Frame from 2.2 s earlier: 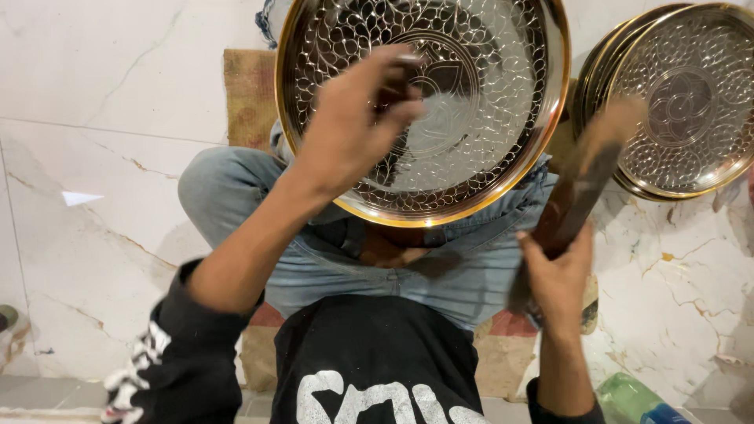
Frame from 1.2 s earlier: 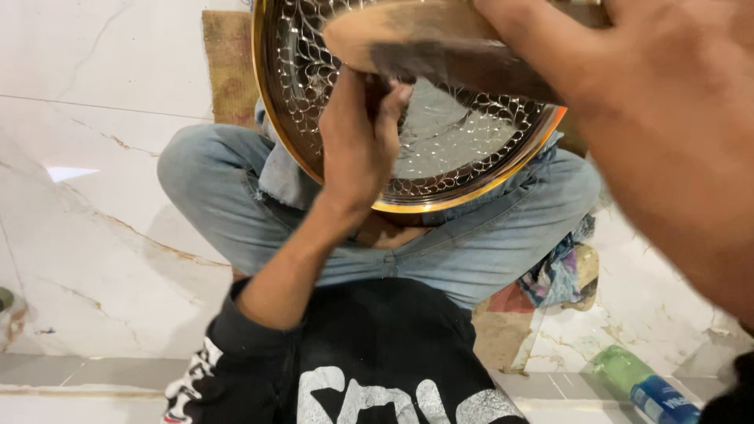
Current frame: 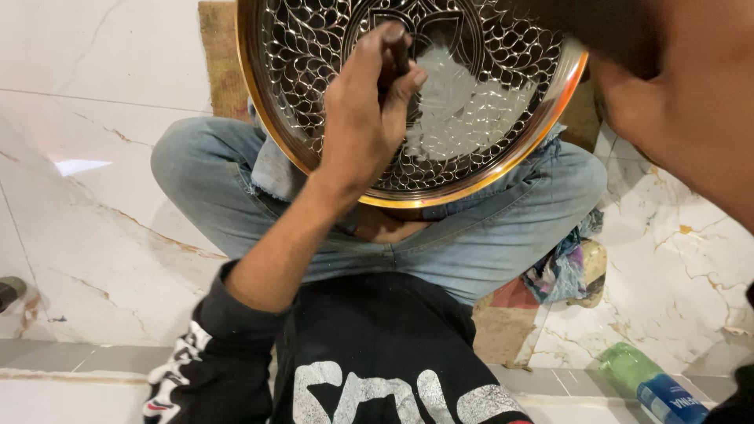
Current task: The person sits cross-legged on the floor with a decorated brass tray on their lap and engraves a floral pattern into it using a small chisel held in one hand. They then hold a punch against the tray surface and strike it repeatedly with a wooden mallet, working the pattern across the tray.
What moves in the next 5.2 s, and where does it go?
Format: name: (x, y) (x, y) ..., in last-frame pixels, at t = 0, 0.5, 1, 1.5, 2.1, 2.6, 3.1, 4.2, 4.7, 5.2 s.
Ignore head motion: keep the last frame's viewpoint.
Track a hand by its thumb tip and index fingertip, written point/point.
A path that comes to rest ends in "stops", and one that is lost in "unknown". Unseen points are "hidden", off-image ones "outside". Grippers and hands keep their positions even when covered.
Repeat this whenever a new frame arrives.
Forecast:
small metal chisel punch: (396, 54) (487, 82) (487, 88) (440, 29) (379, 56) (398, 51) (491, 79) (531, 97) (526, 71) (418, 72)
wooden mallet: (595, 26) (633, 126) (595, 140) (688, 102) (545, 22) (578, 42) (667, 182) (675, 177) (651, 123) (517, 26)
engraved brass-rimmed tray: (412, 49) (419, 49) (420, 47) (423, 39) (408, 48) (417, 51) (422, 51) (421, 40) (422, 37) (416, 49)
left hand: (424, 70)/(402, 22) (456, 95)/(512, 62) (458, 109)/(507, 78) (452, 66)/outside (417, 67)/(392, 28) (432, 66)/(413, 23) (463, 104)/(503, 69) (499, 113)/(557, 85) (503, 100)/(554, 56) (450, 72)/(426, 46)
right hand: (617, 61)/(639, 21) (589, 178)/(670, 105) (578, 196)/(658, 132) (596, 174)/(713, 122) (605, 74)/outside (603, 71)/(630, 44) (568, 189)/(619, 171) (576, 201)/(637, 177) (598, 182)/(699, 119) (647, 97)/outside

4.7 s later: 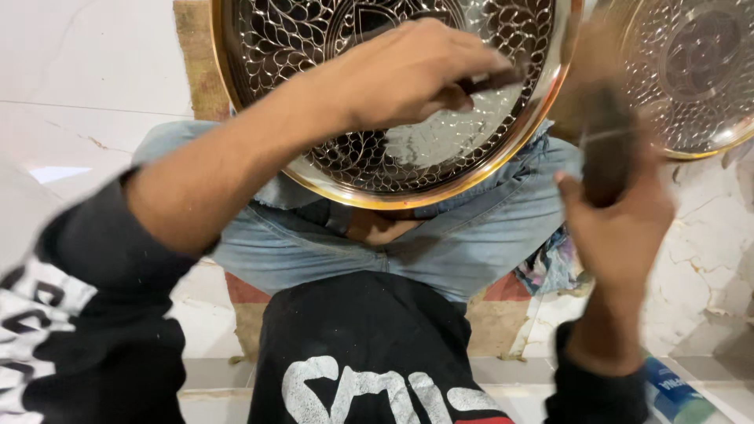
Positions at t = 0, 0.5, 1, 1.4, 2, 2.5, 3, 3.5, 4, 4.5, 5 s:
small metal chisel punch: (491, 80) (394, 82) (384, 80) (457, 60) (439, 52) (454, 60) (495, 120) (496, 73) (484, 64) (413, 64) (487, 71)
wooden mallet: (607, 124) (479, 42) (568, 45) (676, 82) (626, 140) (683, 74) (567, 163) (626, 144) (628, 100) (600, 52) (647, 96)
engraved brass-rimmed tray: (396, 49) (391, 61) (392, 57) (400, 58) (401, 57) (401, 59) (402, 56) (409, 48) (411, 51) (408, 62) (410, 53)
left hand: (472, 106)/(515, 67) (423, 82)/(400, 58) (421, 82)/(395, 64) (468, 89)/(478, 39) (456, 87)/(455, 30) (458, 94)/(471, 40) (464, 130)/(518, 116) (472, 107)/(511, 74) (465, 93)/(497, 49) (439, 85)/(424, 40) (467, 103)/(508, 53)
right hand: (563, 178)/(646, 120) (595, 104)/(576, 17) (597, 111)/(609, 32) (630, 134)/(653, 58) (549, 195)/(640, 156) (636, 124)/(677, 77) (531, 200)/(612, 174) (554, 198)/(644, 164) (606, 162)/(655, 97) (613, 98)/(631, 31) (600, 172)/(713, 119)

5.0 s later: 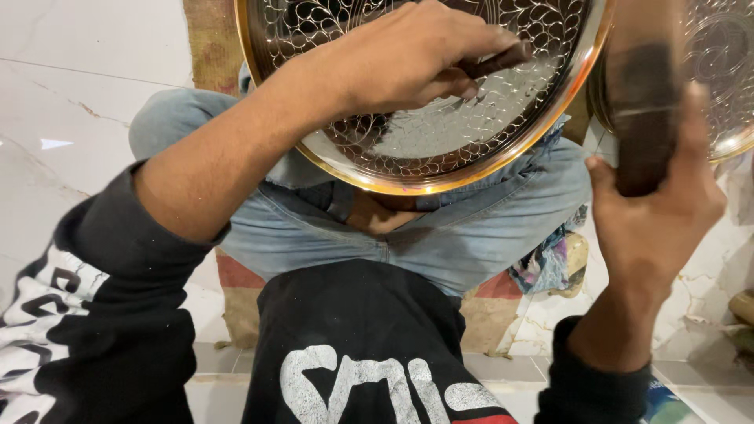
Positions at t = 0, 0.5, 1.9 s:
small metal chisel punch: (496, 60) (508, 46) (373, 38)
wooden mallet: (644, 100) (679, 111) hidden
engraved brass-rimmed tray: (422, 35) (429, 11) (406, 13)
left hand: (474, 92)/(519, 44) (478, 81)/(535, 33) (416, 49)/(386, 21)
right hand: (593, 172)/(705, 126) (596, 172)/(720, 112) unknown

